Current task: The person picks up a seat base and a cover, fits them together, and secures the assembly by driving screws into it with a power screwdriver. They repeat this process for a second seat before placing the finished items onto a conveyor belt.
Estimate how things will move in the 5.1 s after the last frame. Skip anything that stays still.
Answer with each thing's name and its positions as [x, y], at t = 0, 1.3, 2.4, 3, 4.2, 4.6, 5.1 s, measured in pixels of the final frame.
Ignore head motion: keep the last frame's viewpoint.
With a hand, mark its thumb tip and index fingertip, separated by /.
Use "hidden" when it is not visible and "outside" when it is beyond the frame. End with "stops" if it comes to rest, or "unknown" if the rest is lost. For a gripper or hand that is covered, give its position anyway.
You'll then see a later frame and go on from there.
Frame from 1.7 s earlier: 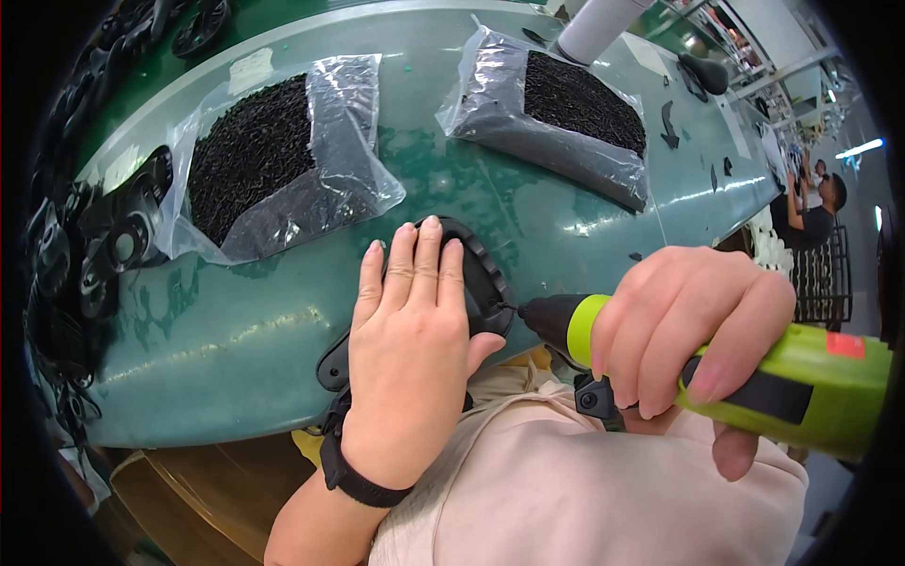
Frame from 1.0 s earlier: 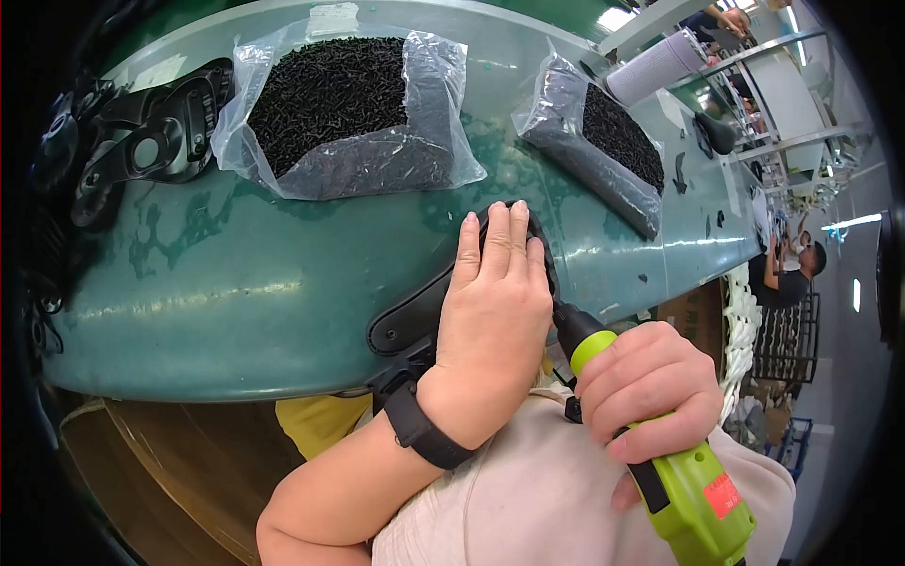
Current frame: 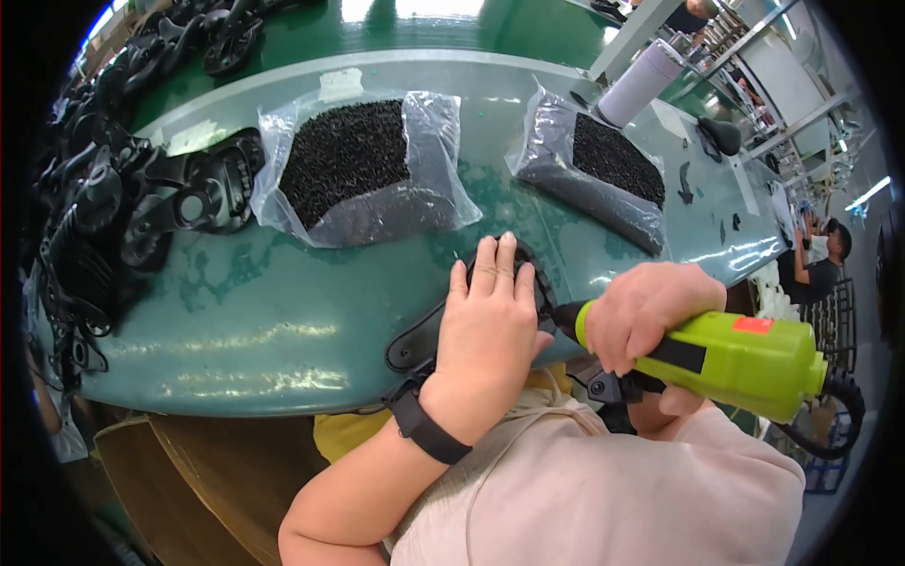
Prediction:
lime green power screwdriver: [686, 347] [725, 255] [724, 253] [733, 291] [680, 243] [657, 232] [698, 216]
black bicycle seat with fitted cover: [481, 314] [538, 296] [538, 296] [531, 299] [499, 304] [488, 304] [495, 307]
left hand: [537, 335]/[523, 265] [339, 179]/[324, 175] [516, 321]/[516, 318] [511, 296]/[514, 254] [536, 349]/[523, 281] [537, 349]/[522, 281] [536, 348]/[535, 283]
right hand: [646, 416]/[636, 357] [714, 323]/[672, 232] [816, 248]/[791, 199] [779, 385]/[784, 307] [653, 348]/[617, 252] [626, 338]/[581, 255] [728, 305]/[682, 200]

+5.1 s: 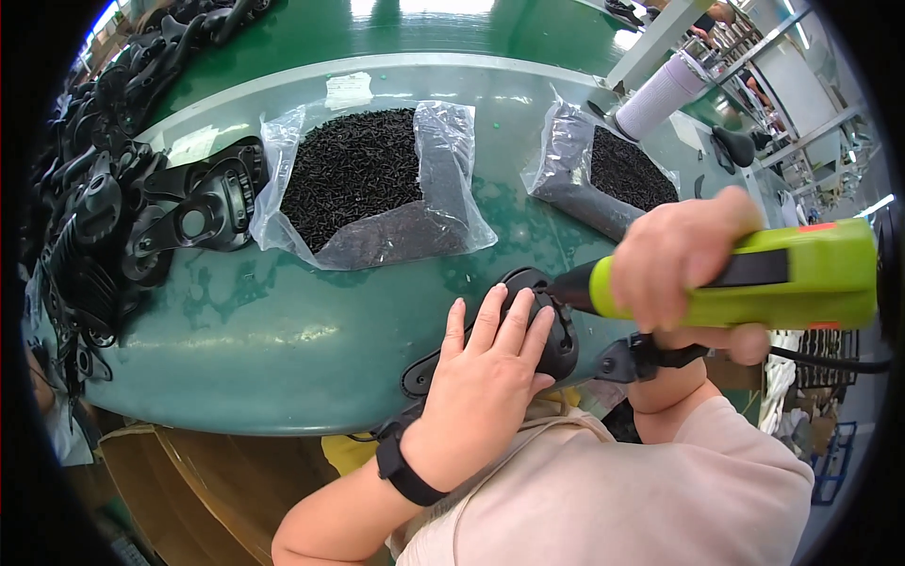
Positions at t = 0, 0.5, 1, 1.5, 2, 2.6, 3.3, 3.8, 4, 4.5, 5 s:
lime green power screwdriver: [721, 280] [704, 290] [710, 299] [634, 354] [613, 327] [454, 386] [422, 523] [436, 521] [591, 420] [747, 244] [663, 216]
black bicycle seat with fitted cover: [502, 337] [495, 346] [495, 346] [495, 346] [495, 346] [468, 370] [454, 369] [443, 373] [481, 360] [367, 346] [300, 404]
left hand: [542, 376]/[543, 312] [345, 192]/[334, 190] [402, 326]/[416, 318] [396, 379]/[423, 391] [368, 361]/[379, 333] [416, 369]/[431, 348] [420, 369]/[429, 350] [418, 367]/[425, 348] [428, 373]/[421, 345] [383, 396]/[338, 352] [321, 403]/[279, 384]
right hand: [738, 373]/[706, 262] [691, 366]/[644, 249] [826, 332]/[788, 253] [807, 375]/[760, 275] [793, 340]/[686, 220] [575, 487]/[405, 376] outside/[373, 530] outside/[383, 511] [740, 537]/[732, 461] [805, 292]/[780, 206] [666, 245]/[617, 184]

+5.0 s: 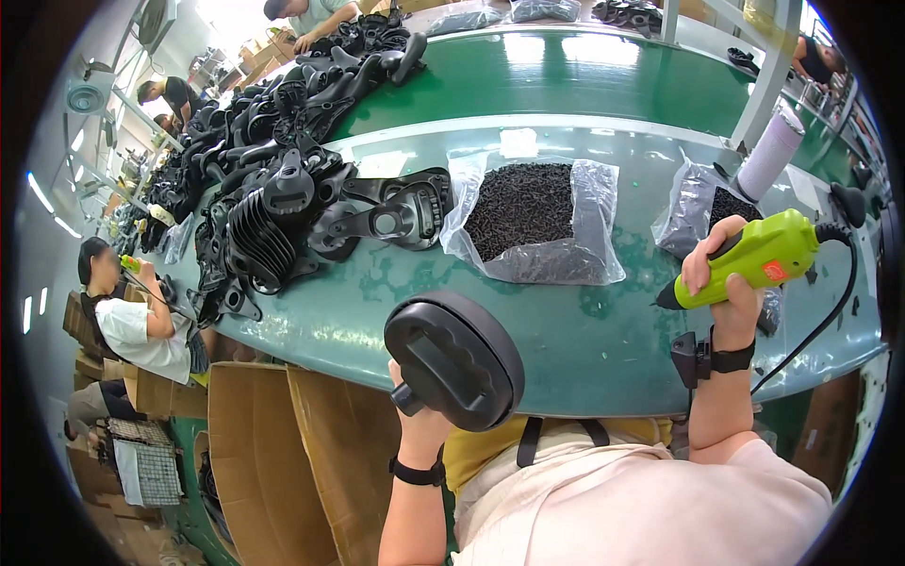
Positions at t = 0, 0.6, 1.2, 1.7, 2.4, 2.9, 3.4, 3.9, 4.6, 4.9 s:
lime green power screwdriver: [742, 262] [730, 275] [766, 237] [777, 260] [780, 278] [799, 302] [764, 350] [755, 372] [750, 340] [792, 317]
black bicycle seat with fitted cover: [452, 361] [500, 396] [620, 359] [625, 362] [626, 374] [624, 378] [621, 384] [627, 397] stops
left hand: [459, 380]/[431, 356] [469, 367]/[452, 352] [557, 408]/[561, 333] [625, 314]/[629, 302] [637, 345]/[639, 336] [637, 341]/[639, 334] [640, 341]/[641, 333] [643, 344]/[645, 338] [645, 348]/[648, 335] [648, 349]/[646, 340]
right hand: [738, 282]/[715, 237] [701, 314]/[686, 258] [763, 244]/[727, 218] [777, 272]/[737, 241] [809, 291]/[744, 249] [849, 342]/[804, 263] [787, 432]/[751, 341] [708, 452]/[700, 372] [714, 422]/[692, 334] [853, 364]/[802, 292]

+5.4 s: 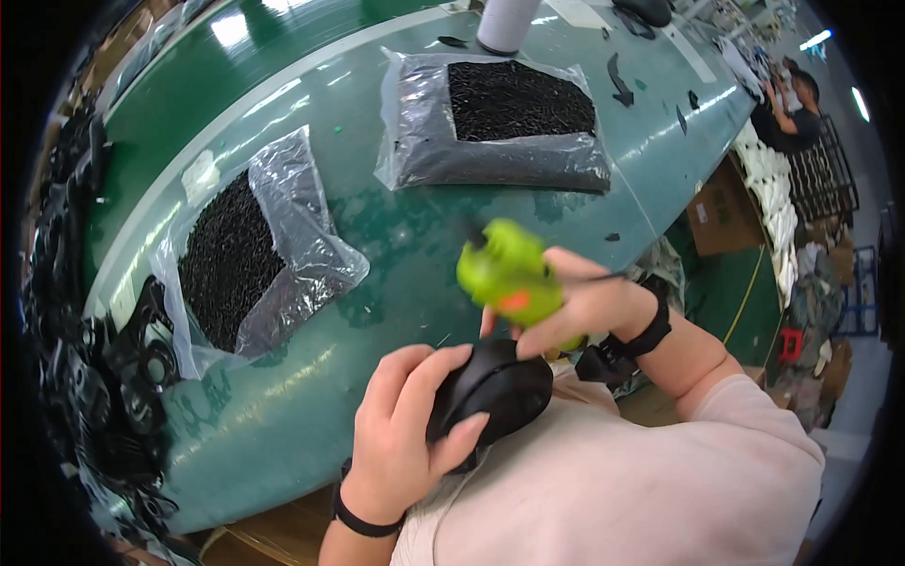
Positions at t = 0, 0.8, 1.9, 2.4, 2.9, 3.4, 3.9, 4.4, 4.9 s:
lime green power screwdriver: [516, 283] [530, 364] [578, 222] [636, 298] [566, 419] [536, 450] [503, 383] [457, 330] [609, 413]
black bicycle seat with fitted cover: [484, 396] [485, 437] [442, 373] [441, 374] [448, 374] [453, 375] [459, 373] stops
left hand: [481, 411]/[456, 352] [518, 441]/[477, 419] [425, 312]/[418, 306] [428, 299]/[419, 301] [431, 295]/[422, 298] [433, 289]/[426, 293] [435, 289]/[429, 297] [432, 291]/[423, 298] [443, 292]/[428, 295]
right hand: [517, 350]/[489, 307] [538, 424]/[501, 364] [565, 256]/[530, 230] [794, 337]/[670, 252] [566, 492]/[551, 456] [563, 541]/[469, 463] [563, 503]/[461, 416] [541, 464]/[427, 317] [635, 506]/[569, 467]

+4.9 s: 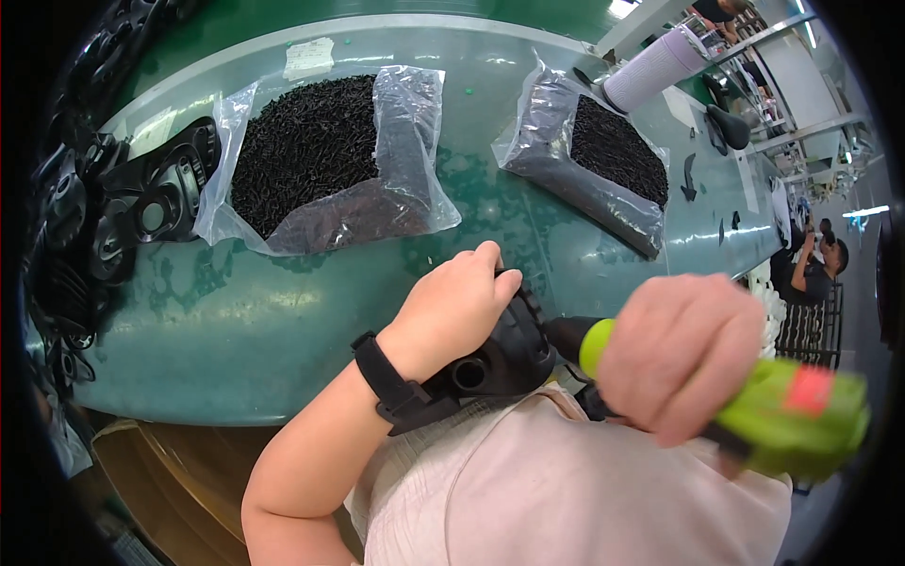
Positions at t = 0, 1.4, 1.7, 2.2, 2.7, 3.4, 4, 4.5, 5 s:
lime green power screwdriver: [714, 389] [702, 249] [700, 241] [687, 232] [687, 206] [620, 188] [627, 236] [654, 216] [641, 211]
black bicycle seat with fitted cover: [488, 354] [452, 375] [458, 356] [396, 362] [249, 365] hidden hidden hidden hidden
left hand: [512, 277]/[488, 275] [465, 422]/[494, 395] [462, 398]/[451, 317] [310, 370]/[334, 309] [176, 368]/[215, 328] [59, 414]/[53, 379] outside outside outside
right hand: [712, 475]/[672, 435] [667, 299]/[622, 202] [666, 290]/[620, 197] [661, 280]/[620, 199] [680, 218]/[636, 162] [598, 225]/[553, 163] [569, 271]/[552, 201] [646, 217]/[618, 180] [635, 216]/[603, 181]

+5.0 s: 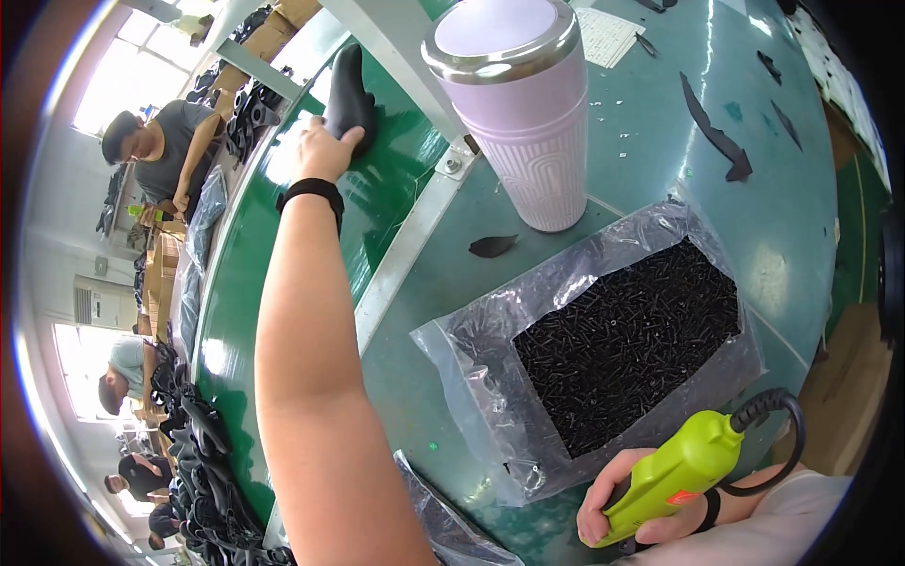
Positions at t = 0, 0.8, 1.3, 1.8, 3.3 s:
lime green power screwdriver: [667, 478] [650, 515] outside outside outside
black bicycle seat base: [349, 103] [293, 202] outside outside outside
left hand: [361, 132]/[313, 108] [315, 177]/[290, 170] outside outside outside
right hand: [640, 538]/[597, 499] [642, 560]/[598, 520] outside/[604, 552] outside outside

